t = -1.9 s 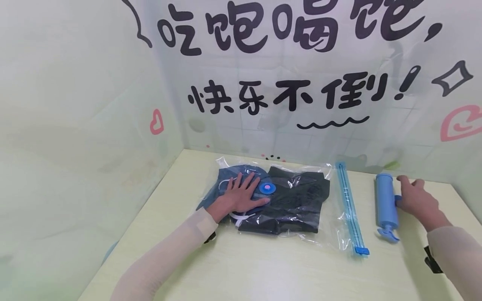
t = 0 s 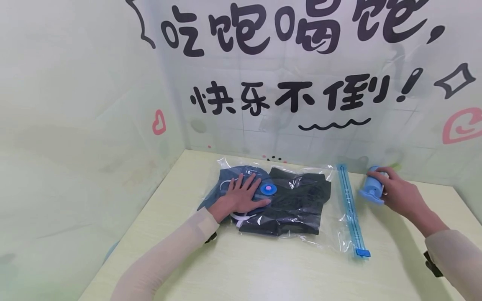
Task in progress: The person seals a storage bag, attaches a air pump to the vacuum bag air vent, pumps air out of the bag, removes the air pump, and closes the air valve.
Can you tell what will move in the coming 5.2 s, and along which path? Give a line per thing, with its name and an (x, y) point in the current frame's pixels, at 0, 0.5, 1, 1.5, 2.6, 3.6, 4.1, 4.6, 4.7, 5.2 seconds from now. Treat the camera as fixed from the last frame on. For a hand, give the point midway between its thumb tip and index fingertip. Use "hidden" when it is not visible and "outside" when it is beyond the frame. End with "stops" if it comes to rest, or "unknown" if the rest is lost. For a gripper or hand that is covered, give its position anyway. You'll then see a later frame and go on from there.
blue hand air pump: (373, 186) (369, 168) (354, 154) (343, 152) (295, 154) (271, 163) stops
right hand: (366, 186) (357, 171) (340, 159) (329, 154) (284, 157) (262, 163) (263, 164) stops

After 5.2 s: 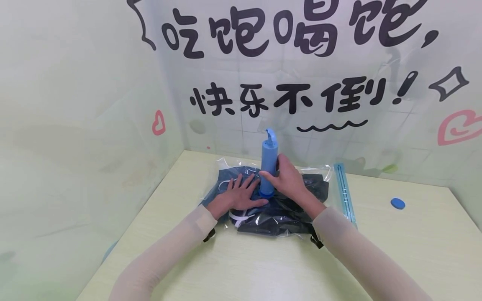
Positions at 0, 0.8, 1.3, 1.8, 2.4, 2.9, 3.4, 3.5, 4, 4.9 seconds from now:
right hand: (260, 167) (260, 164) (260, 153) (262, 152) (264, 150) (262, 146) (257, 155) (257, 154) (258, 153) (262, 151)

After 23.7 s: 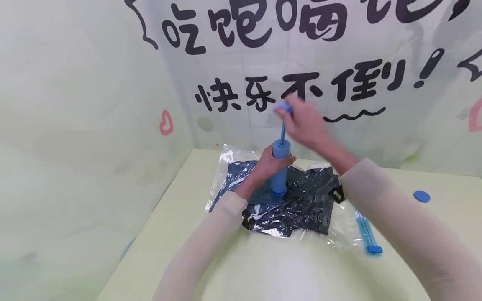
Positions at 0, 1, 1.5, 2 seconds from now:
left hand: (286, 152) (285, 150) (285, 152) (268, 185)
right hand: (273, 110) (269, 137) (270, 147) (271, 148)

